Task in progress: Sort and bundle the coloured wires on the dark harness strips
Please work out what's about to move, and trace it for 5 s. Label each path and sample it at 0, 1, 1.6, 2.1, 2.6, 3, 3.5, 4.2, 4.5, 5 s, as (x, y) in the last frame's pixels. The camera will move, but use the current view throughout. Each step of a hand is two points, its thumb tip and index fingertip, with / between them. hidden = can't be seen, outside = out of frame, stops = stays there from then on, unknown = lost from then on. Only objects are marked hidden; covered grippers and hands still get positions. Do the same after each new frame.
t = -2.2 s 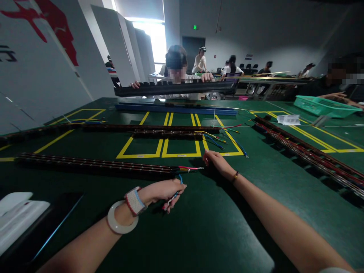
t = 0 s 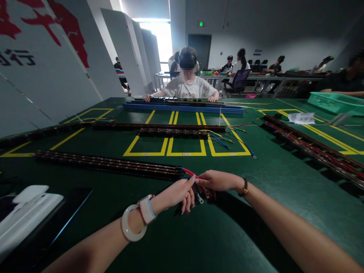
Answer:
left hand: (198, 176)/(196, 200) (198, 174)/(205, 185) (197, 174)/(202, 177) (196, 176)/(201, 178) (198, 176)/(201, 182) (198, 178)/(203, 182) (198, 176)/(201, 190) (199, 179)/(201, 186) (197, 177)/(200, 184) (197, 177)/(199, 186)
right hand: (193, 182)/(203, 192) (193, 180)/(197, 187) (201, 182)/(195, 176) (197, 185)/(195, 178) (200, 184)/(201, 185) (197, 179)/(205, 184) (199, 163)/(204, 169) (192, 192)/(206, 192) (199, 189)/(205, 192) (193, 166)/(197, 170)

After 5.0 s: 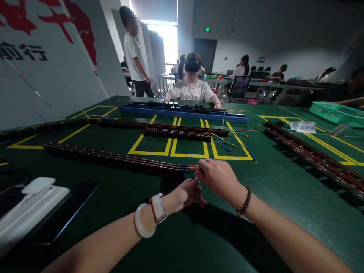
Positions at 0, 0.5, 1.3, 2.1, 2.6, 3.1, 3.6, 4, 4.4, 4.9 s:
left hand: (201, 178)/(202, 187) (203, 181)/(207, 189) (197, 178)/(201, 186) (200, 183)/(193, 195) (207, 198)/(198, 222) (204, 210)/(195, 229) (203, 211)/(195, 229) (203, 209)/(195, 227) (204, 200)/(197, 221) (205, 198)/(199, 218)
right hand: (198, 168)/(201, 171) (178, 158)/(180, 161) (202, 168)/(206, 177) (202, 167)/(207, 176) (202, 167)/(203, 174) (201, 163)/(198, 169) (193, 172)/(192, 172) (198, 184)/(199, 176) (198, 183)/(203, 190) (194, 185)/(194, 191)

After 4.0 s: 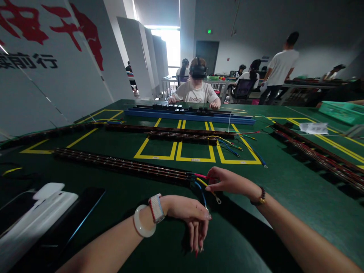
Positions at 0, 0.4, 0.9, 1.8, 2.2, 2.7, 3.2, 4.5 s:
left hand: (213, 219)/(206, 239) (213, 209)/(207, 231) (214, 206)/(209, 228) (206, 184)/(215, 189) (206, 181)/(213, 186) (205, 182)/(212, 183) (210, 184)/(215, 190) (208, 185)/(213, 195)
right hand: (206, 190)/(206, 182) (206, 189)/(211, 197) (203, 192)/(203, 198) (208, 188)/(205, 187) (208, 189)/(204, 185) (206, 193)/(202, 180) (212, 197)/(211, 198) (212, 171)/(219, 174)

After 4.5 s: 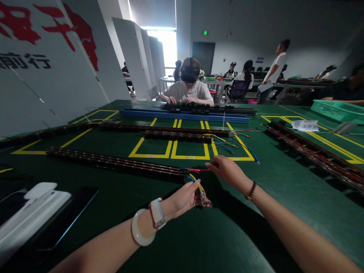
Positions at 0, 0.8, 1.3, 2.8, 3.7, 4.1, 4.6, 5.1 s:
left hand: (201, 180)/(205, 190) (200, 179)/(207, 188) (206, 186)/(213, 188) (205, 187)/(197, 194) (204, 188)/(205, 190) (203, 191)/(207, 190) (204, 192)/(208, 193) (207, 193)/(210, 195)
right hand: (205, 167)/(212, 170) (208, 179)/(212, 185) (184, 162)/(185, 164) (204, 169)/(210, 177) (206, 167)/(200, 164) (197, 185)/(190, 172) (192, 185)/(189, 177) (200, 166)/(195, 165)

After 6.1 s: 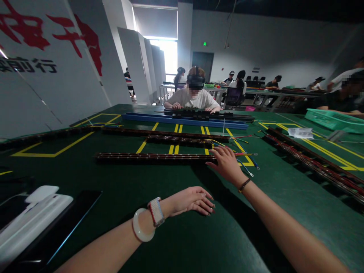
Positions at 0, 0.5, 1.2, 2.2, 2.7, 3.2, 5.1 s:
long dark harness strip with red, yellow and blue wires: (162, 159) (161, 157) (181, 144) (191, 145) stops
left hand: (209, 195)/(212, 199) (209, 195)/(212, 199) (209, 194)/(212, 199) (206, 191)/(212, 196) (206, 191)/(212, 196) (207, 192)/(211, 197) (207, 211)/(211, 215)
right hand: (209, 162)/(211, 151) (205, 159)/(208, 154) (219, 149)/(222, 143) (336, 184)/(344, 184) (329, 185)/(348, 194) (340, 183)/(350, 195) unknown

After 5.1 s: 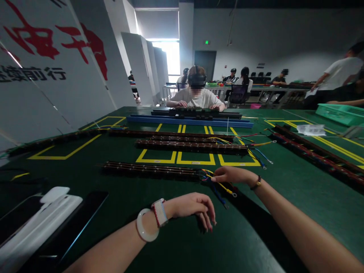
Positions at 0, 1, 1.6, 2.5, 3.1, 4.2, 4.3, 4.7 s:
left hand: (211, 213)/(215, 217) (206, 186)/(219, 202) (202, 182)/(212, 187) (204, 186)/(209, 195) (205, 187)/(211, 194) (204, 187)/(205, 196) (204, 186)/(207, 196) (204, 187)/(212, 197)

